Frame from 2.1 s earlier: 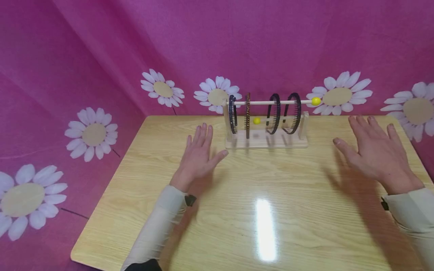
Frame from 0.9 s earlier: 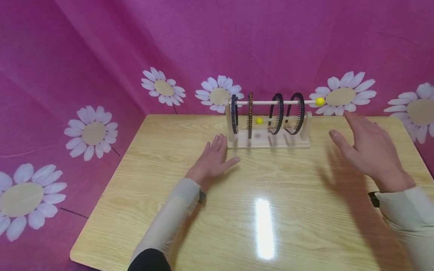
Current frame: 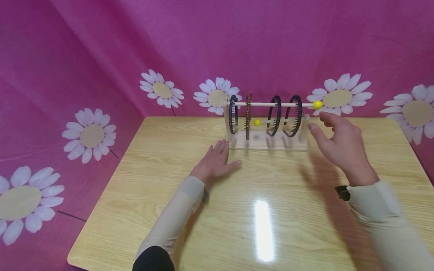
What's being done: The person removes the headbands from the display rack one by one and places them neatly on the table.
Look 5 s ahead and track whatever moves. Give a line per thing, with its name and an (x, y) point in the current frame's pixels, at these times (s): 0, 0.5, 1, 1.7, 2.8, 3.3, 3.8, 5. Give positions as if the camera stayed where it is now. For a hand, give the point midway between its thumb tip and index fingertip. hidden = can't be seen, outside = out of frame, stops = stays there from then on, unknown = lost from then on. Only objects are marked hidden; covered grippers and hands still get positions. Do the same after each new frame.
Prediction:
black toothed headband: (293, 116) (293, 116) (294, 115) (298, 109) (310, 91) (322, 86) (320, 99) (282, 151)
right hand: (313, 120) (299, 121) (297, 121) (302, 113) (320, 99) (336, 96) (344, 102) (298, 137)

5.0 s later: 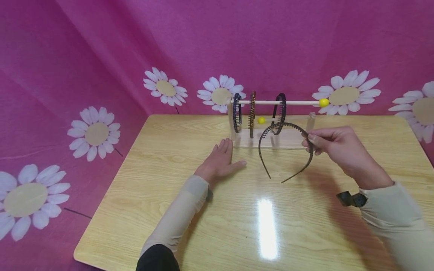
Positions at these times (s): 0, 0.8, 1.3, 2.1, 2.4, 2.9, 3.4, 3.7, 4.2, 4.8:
black toothed headband: (286, 150) (272, 166) (271, 167) (268, 168) stops
right hand: (303, 136) (287, 151) (284, 154) (282, 155) (283, 154) (283, 155) (283, 152) (283, 143) (278, 131) (282, 123)

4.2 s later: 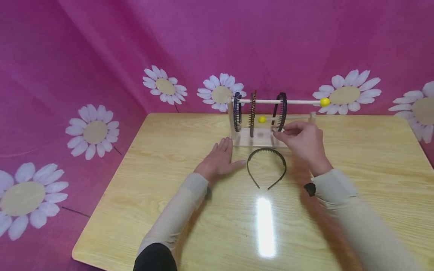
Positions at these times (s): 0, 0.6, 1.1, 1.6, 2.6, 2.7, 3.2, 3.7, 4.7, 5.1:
black toothed headband: (279, 113) (280, 113) (279, 111) (284, 105) (290, 93) (292, 92) (298, 87) (304, 85) (316, 115) (317, 134)
right hand: (278, 131) (282, 122) (286, 120) (292, 115) (301, 104) (303, 102) (310, 99) (317, 97) (339, 119) (340, 133)

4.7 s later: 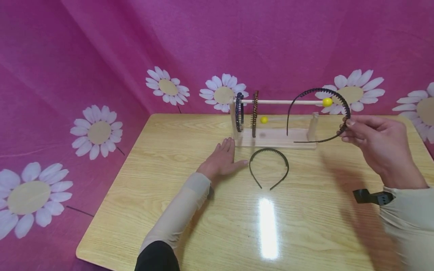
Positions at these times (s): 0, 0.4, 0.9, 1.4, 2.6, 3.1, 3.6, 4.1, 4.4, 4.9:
black toothed headband: (319, 115) (319, 134) (315, 154) (315, 161) (312, 169) stops
right hand: (341, 119) (343, 134) (336, 148) (335, 154) (329, 161) (330, 160) (333, 157) (320, 145) (308, 138) (284, 129)

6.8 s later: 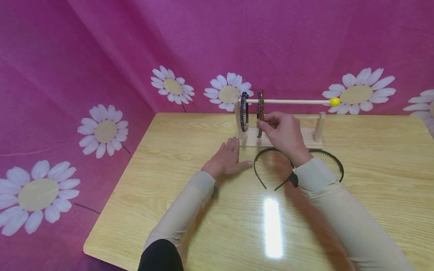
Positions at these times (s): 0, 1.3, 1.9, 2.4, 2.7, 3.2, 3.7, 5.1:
brown beaded headband: (260, 113) (268, 97) (278, 88) (292, 86) (304, 91) (325, 101) (344, 120) (378, 169)
right hand: (261, 122) (274, 107) (288, 97) (309, 97) (326, 98) (355, 104) (378, 116) (396, 150)

